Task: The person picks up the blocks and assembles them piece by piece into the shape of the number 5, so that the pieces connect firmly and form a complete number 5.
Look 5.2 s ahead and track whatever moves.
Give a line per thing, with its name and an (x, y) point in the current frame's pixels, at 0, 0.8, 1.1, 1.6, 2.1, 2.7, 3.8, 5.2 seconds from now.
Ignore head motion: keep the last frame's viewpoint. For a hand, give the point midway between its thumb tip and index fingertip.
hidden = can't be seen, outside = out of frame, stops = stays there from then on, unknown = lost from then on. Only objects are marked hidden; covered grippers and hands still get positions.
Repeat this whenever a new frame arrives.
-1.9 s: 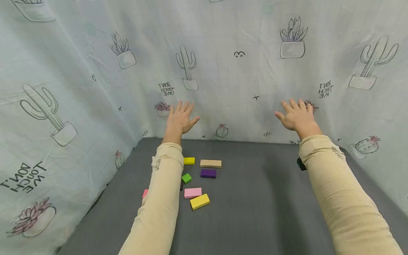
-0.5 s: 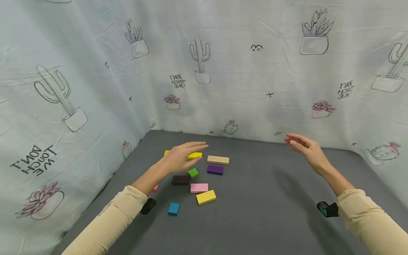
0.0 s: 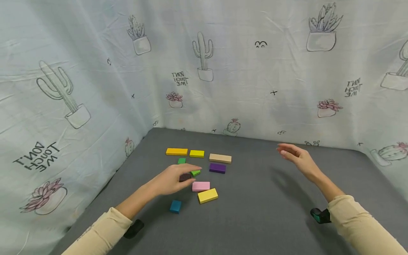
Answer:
long tan wooden block: (221, 158) (221, 158) (221, 158) (221, 158) (221, 158) (219, 159) (244, 160) (253, 161)
left hand: (195, 177) (181, 209) (181, 210) (179, 211) stops
right hand: (280, 150) (255, 153) (244, 153) (233, 154) (224, 155) (221, 159) (247, 162) (256, 162)

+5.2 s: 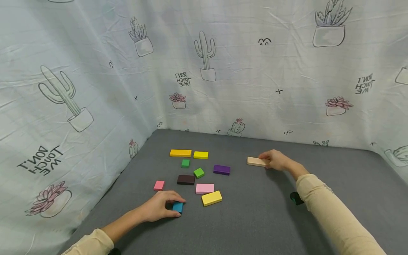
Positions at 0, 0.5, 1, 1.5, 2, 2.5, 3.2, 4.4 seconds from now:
right hand: (261, 164) (260, 163) (259, 160) (254, 156) (242, 158) (232, 161) (212, 165) (193, 175)

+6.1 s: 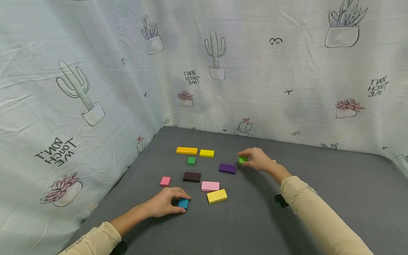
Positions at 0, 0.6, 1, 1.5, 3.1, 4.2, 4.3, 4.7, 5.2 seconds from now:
small light green block: (243, 160) (262, 159) (271, 159) (283, 163) stops
right hand: (239, 161) (259, 159) (268, 160) (279, 163) (276, 163) (247, 159) (244, 161) (233, 165) (224, 169)

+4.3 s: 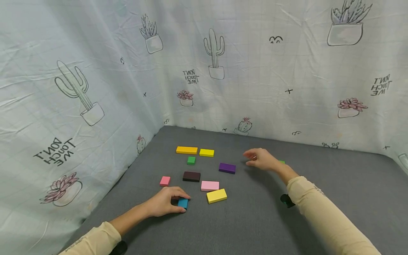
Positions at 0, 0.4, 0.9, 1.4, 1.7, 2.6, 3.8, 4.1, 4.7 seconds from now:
purple block: (228, 168) (228, 168) (226, 168) (226, 169) (229, 167) (248, 158) (254, 172) stops
right hand: (244, 160) (232, 164) (224, 168) (224, 170) (227, 169) (247, 158) (256, 173) stops

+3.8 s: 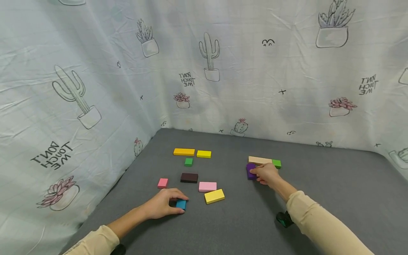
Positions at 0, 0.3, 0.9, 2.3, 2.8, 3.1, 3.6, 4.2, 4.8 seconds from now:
right hand: (252, 173) (252, 173) (252, 172) (253, 170) (254, 164) (242, 164) (225, 180) (212, 184) (202, 187)

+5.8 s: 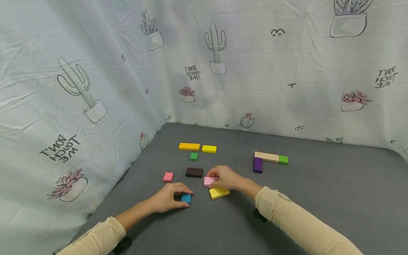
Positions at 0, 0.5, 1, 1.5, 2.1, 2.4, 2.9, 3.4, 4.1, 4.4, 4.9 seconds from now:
light pink rectangular block: (212, 181) (214, 175) (224, 171) (230, 172) (239, 170) (245, 169) (254, 172) (258, 181) stops
right hand: (206, 183) (209, 173) (221, 169) (225, 171) (236, 167) (242, 167) (253, 171) (258, 180) stops

